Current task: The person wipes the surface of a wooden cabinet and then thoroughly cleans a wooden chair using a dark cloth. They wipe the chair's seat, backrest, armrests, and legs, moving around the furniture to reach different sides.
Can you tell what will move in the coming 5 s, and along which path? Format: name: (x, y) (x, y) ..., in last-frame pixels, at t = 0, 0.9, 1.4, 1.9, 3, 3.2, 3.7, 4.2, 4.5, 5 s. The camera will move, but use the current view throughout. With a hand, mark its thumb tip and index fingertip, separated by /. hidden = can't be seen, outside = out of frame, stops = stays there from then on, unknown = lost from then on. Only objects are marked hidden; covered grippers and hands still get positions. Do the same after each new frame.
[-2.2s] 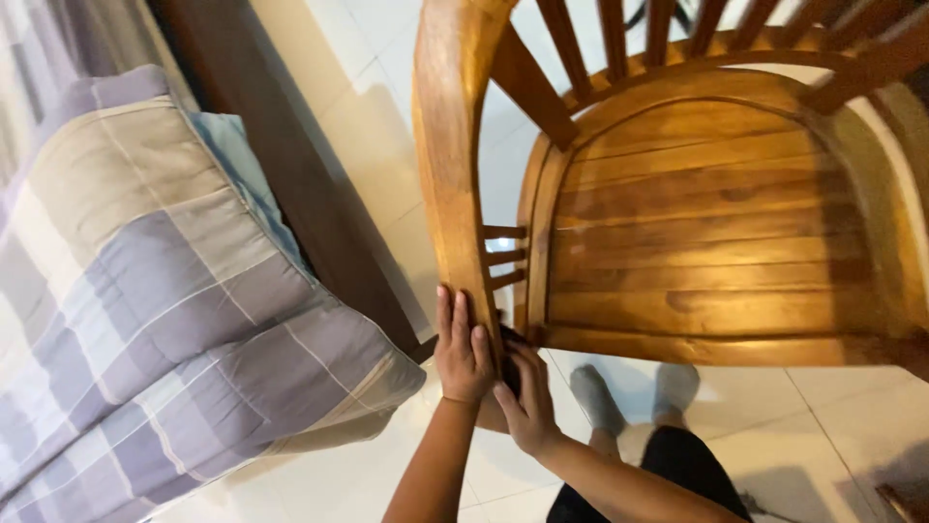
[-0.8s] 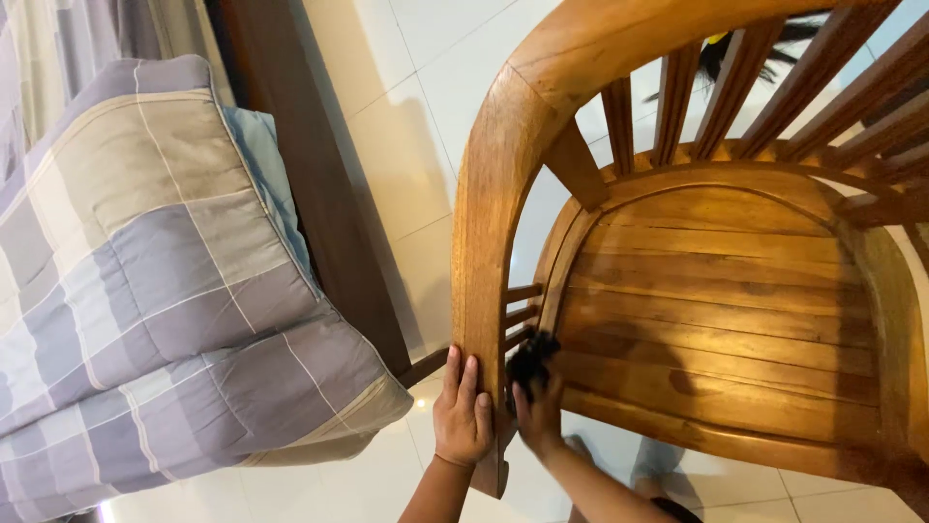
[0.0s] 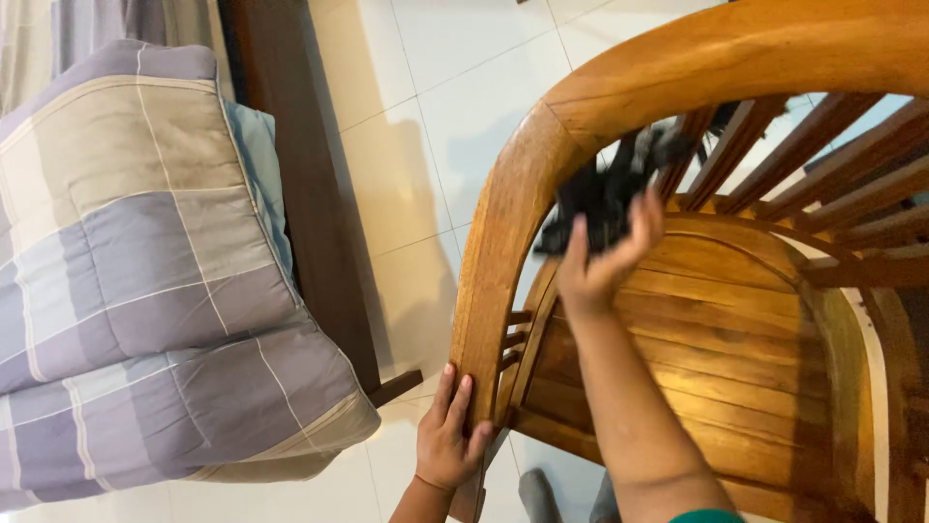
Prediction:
dark cloth: (607, 196) (590, 312) (600, 332) (631, 386) (638, 221) (680, 138) (690, 196) (698, 231) (883, 113) outside
left hand: (487, 421)/(466, 376) (485, 432)/(464, 393) (520, 450)/(515, 412) (521, 392)/(539, 363) (525, 311)/(517, 267) (524, 312)/(519, 269) (519, 308)/(518, 265) (518, 305)/(519, 261) stops
right hand: (584, 214)/(633, 196) (590, 347)/(588, 310) (588, 359)/(588, 331) (626, 408)/(625, 386) (620, 235)/(613, 216) (615, 165)/(645, 143) (656, 212)/(665, 191) (675, 236)/(683, 219) (785, 157)/(850, 113) (859, 146)/(909, 112)

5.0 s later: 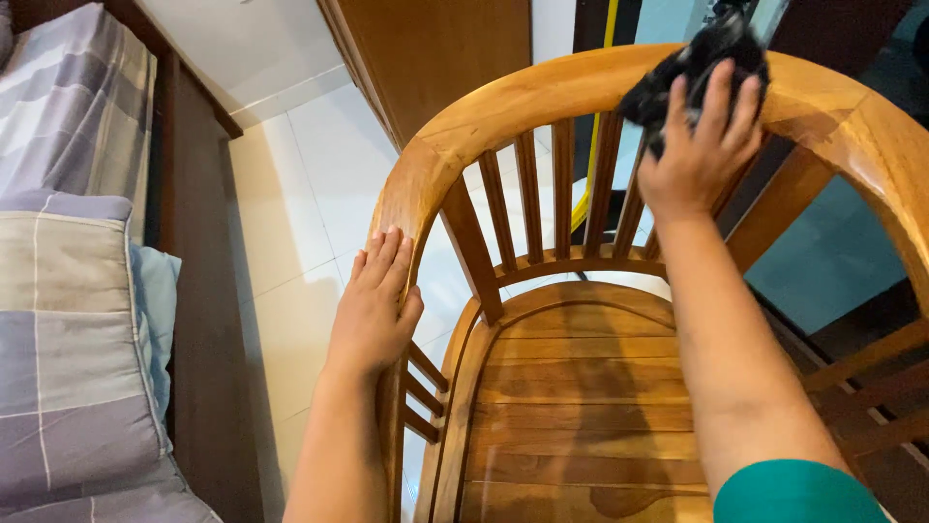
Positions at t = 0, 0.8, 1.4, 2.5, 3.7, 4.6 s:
dark cloth: (700, 83) (695, 213) (707, 243) (572, 266) (464, 363) (566, 140)
right hand: (660, 141)/(672, 100) (677, 234)/(678, 204) (695, 258)/(690, 236) (560, 288)/(569, 265) (457, 385)/(462, 353) (549, 189)/(538, 157)

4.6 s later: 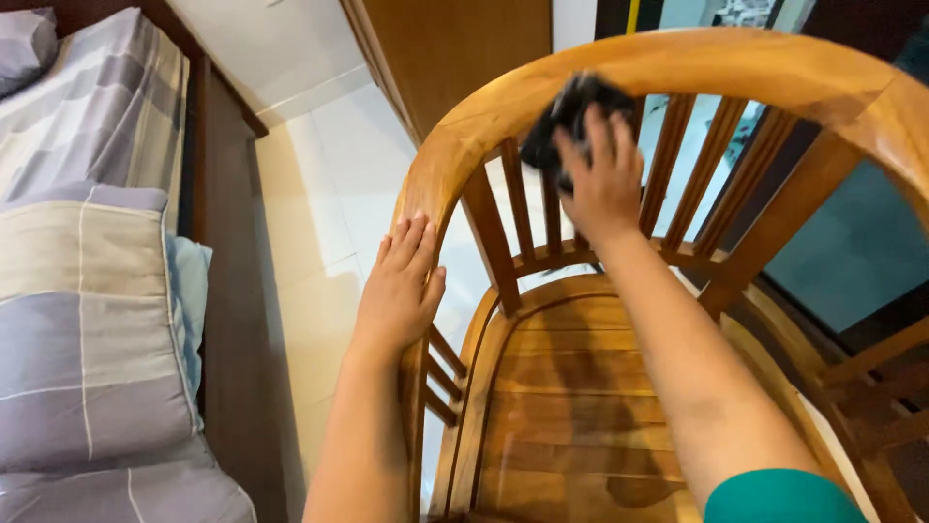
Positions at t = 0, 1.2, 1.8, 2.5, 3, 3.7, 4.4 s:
dark cloth: (578, 126) (707, 252) (882, 314) (803, 416) (763, 312) (803, 409) (721, 442)
left hand: (439, 267)/(430, 222) (433, 267)/(426, 219) (432, 259)/(428, 209) (429, 263)/(425, 214) (428, 273)/(424, 223) (418, 275)/(413, 230) (460, 474)/(480, 429)
right hand: (562, 177)/(550, 145) (703, 263)/(715, 239) (843, 367)/(853, 355) (786, 463)/(787, 432) (749, 344)/(748, 335) (785, 454)/(788, 437) (691, 473)/(710, 462)

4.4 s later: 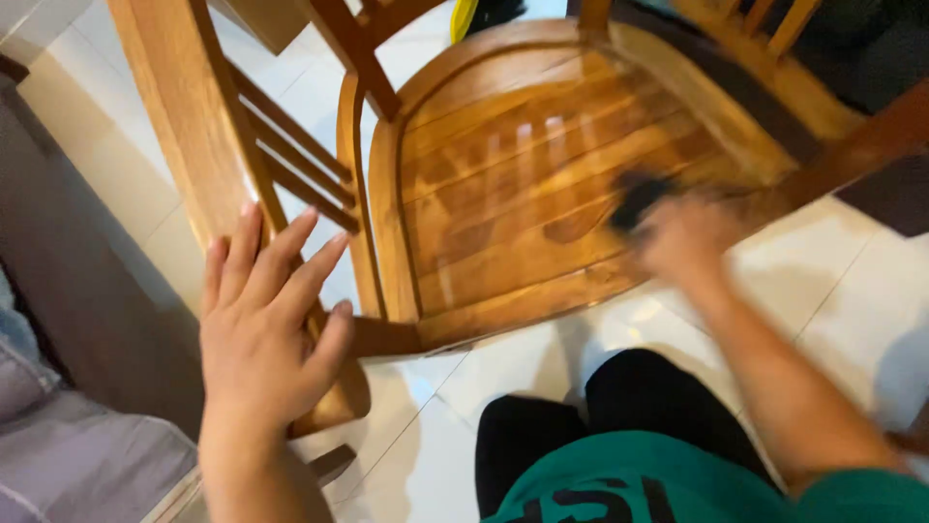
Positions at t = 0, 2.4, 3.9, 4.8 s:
dark cloth: (643, 203) (603, 260) (372, 296) (408, 275)
left hand: (340, 307)/(341, 239) (175, 358)/(170, 327) (352, 406)/(365, 369) (335, 373)/(344, 338)
right hand: (624, 248)/(639, 230) (589, 291)/(603, 279) (394, 336)/(364, 313) (446, 296)/(430, 272)

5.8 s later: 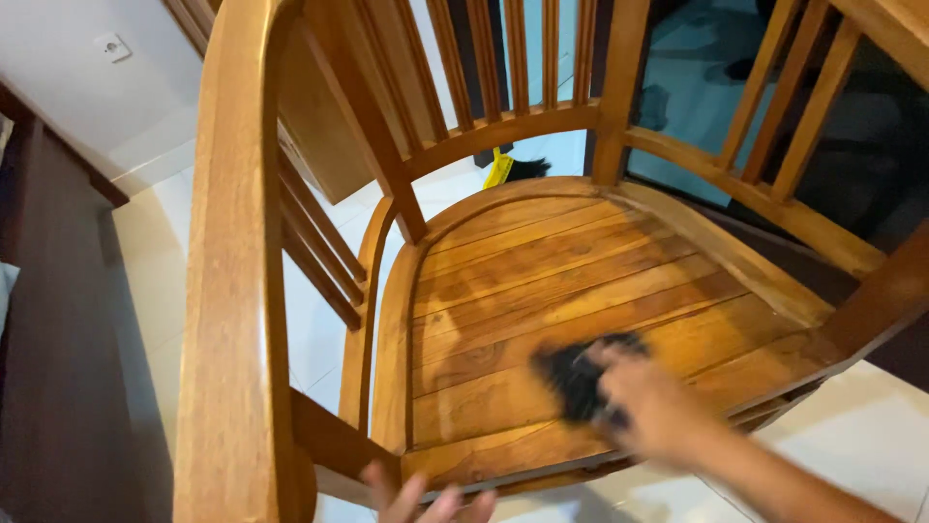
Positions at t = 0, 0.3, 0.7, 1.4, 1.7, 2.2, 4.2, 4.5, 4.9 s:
dark cloth: (588, 378) (754, 272) (698, 255) (583, 223) (588, 224) (565, 201) (573, 188) (420, 316) (417, 354)
right hand: (620, 405)/(625, 380) (714, 308)/(733, 291) (675, 284)/(691, 253) (575, 255)/(586, 236) (589, 256)/(595, 238) (549, 242)/(548, 209) (511, 212)/(519, 200) (440, 333)/(407, 329) (426, 344)/(411, 329)

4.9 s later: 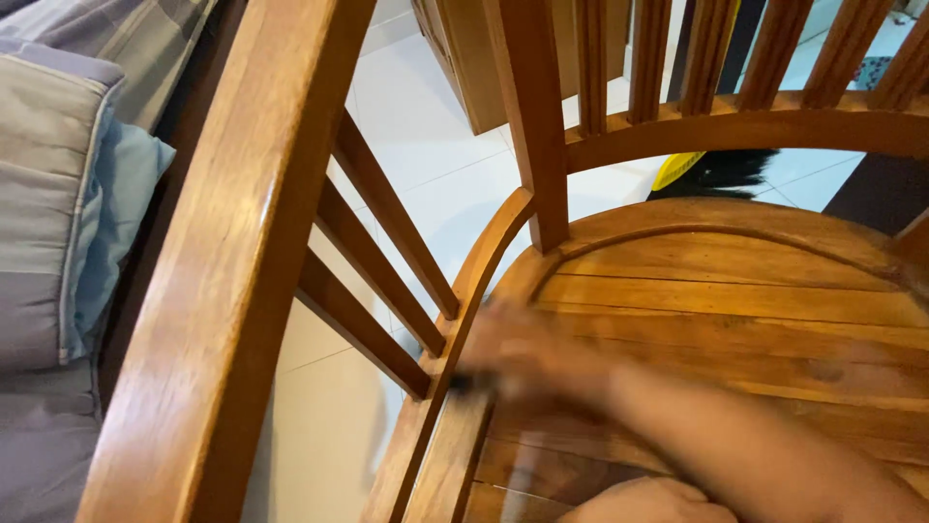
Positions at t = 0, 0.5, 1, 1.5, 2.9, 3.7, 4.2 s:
dark cloth: (467, 370) (687, 223) (717, 243) (869, 309) (821, 307) outside outside
right hand: (482, 364)/(473, 334) (681, 262)/(686, 235) (704, 276)/(722, 269) (807, 317)/(854, 293) (788, 312)/(829, 302) outside outside

